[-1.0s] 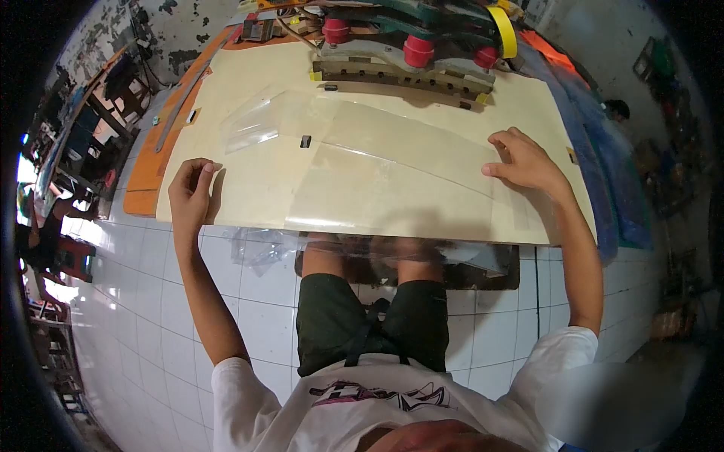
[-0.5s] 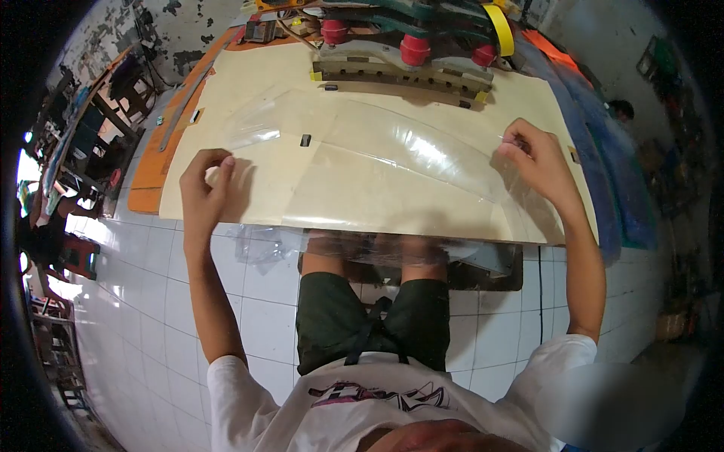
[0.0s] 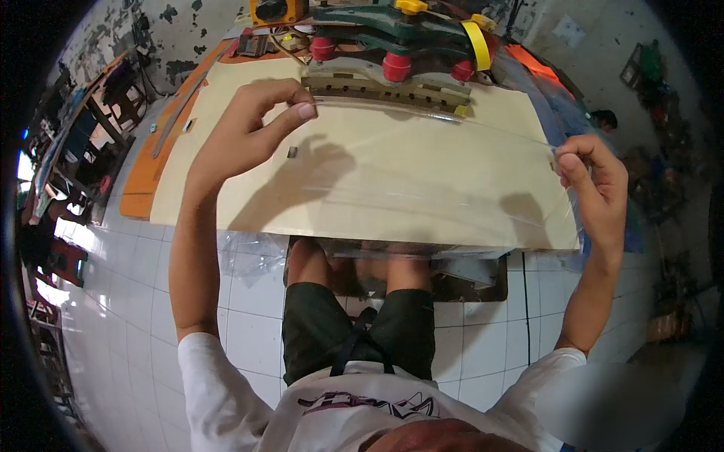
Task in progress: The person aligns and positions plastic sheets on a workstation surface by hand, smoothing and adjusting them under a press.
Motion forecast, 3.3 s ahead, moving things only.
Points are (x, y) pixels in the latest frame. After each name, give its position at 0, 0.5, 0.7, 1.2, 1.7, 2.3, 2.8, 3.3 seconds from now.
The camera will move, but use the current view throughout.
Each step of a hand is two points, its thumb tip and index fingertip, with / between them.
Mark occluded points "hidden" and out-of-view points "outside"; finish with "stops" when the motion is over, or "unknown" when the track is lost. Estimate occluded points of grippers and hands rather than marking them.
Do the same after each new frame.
large clear plastic sheet: (396, 186) (396, 205) (395, 205) (396, 200) (396, 195) (378, 188) (394, 195) (393, 223)
left hand: (307, 109)/(303, 101) (256, 112)/(250, 134) (252, 114)/(244, 135) (257, 119)/(251, 137) (254, 115)/(250, 127) (273, 117)/(271, 120) (327, 108)/(318, 106) (408, 144)/(409, 138)
right hand: (561, 157)/(560, 156) (574, 161)/(565, 165) (574, 162)/(565, 167) (565, 162)/(557, 164) (549, 167)/(537, 136) (539, 146)/(534, 128) (501, 145)/(498, 141) (466, 230)/(463, 202)

